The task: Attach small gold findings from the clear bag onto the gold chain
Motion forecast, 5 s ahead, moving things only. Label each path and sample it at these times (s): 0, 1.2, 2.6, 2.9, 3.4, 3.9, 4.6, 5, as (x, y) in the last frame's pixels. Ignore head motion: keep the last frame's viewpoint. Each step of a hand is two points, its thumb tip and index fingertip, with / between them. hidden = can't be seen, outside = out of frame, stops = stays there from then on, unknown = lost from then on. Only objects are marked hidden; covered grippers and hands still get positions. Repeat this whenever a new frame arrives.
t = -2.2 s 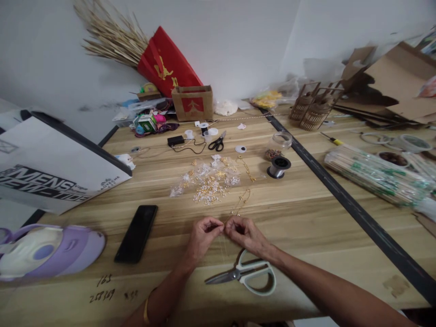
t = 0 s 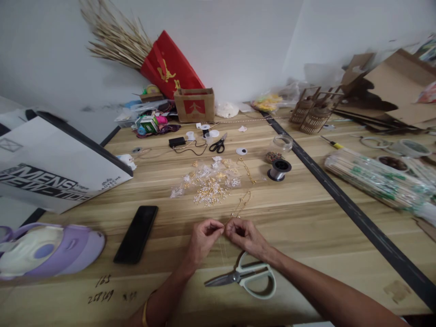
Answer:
gold chain with small beads: (225, 231) (225, 231) (225, 230) (225, 232) (225, 232) (224, 232) (224, 238) (222, 241)
left hand: (223, 230)/(224, 229) (224, 231)/(225, 232) (225, 230)/(223, 232) (225, 233)/(222, 231) (225, 232)/(223, 233) (223, 230)/(222, 233) (221, 244)/(221, 247) (217, 247)/(222, 250)
right hand: (225, 233)/(230, 237) (226, 232)/(229, 237) (224, 231)/(229, 237) (224, 232)/(228, 238) (224, 231)/(228, 237) (224, 232)/(228, 236) (224, 234)/(226, 238) (225, 242)/(224, 245)

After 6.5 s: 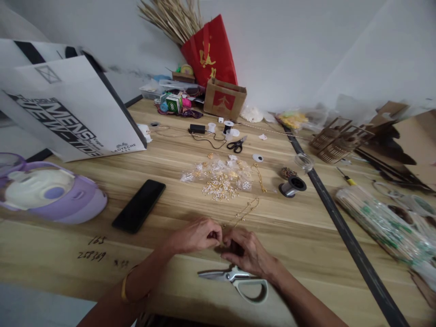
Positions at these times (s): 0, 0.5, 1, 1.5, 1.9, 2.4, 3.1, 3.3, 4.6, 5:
gold chain with small beads: (222, 245) (223, 244) (222, 243) (225, 242) (227, 245) (227, 245) (225, 236) stops
left hand: (216, 242)/(219, 246) (219, 239)/(222, 241) (217, 237)/(221, 239) (216, 236)/(220, 238) (207, 230)/(210, 236) (209, 230)/(211, 236) (217, 233)/(218, 238) (221, 232)/(223, 236) (215, 232)/(219, 234) (216, 231)/(218, 233)
right hand: (223, 256)/(226, 248) (221, 249)/(224, 245) (222, 240)/(224, 243) (225, 239)/(226, 245) stops

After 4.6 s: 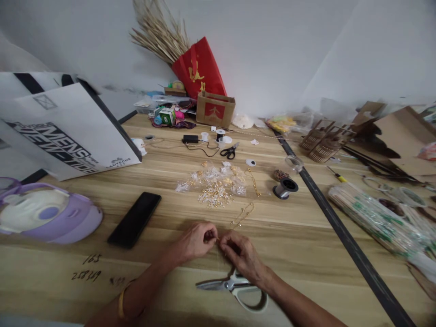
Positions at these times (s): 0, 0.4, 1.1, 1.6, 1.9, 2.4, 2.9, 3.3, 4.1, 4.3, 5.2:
left hand: (211, 241)/(215, 242) (212, 239)/(214, 242) (213, 240)/(215, 242) (221, 238)/(217, 241) (223, 239)/(215, 240) (223, 233)/(218, 236) (225, 237)/(221, 240) (225, 239)/(221, 242) (225, 244)/(221, 241) stops

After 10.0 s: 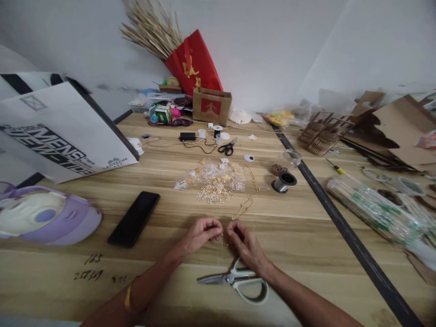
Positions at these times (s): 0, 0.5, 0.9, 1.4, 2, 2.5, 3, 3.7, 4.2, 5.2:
right hand: (228, 230)/(230, 237) (228, 231)/(230, 237) (227, 232)/(229, 238) (228, 231)/(229, 237) (227, 234)/(225, 236) (227, 235)/(227, 239) (227, 233)/(228, 239) (229, 229)/(230, 236) (233, 225)/(231, 226) (233, 224)/(233, 230)

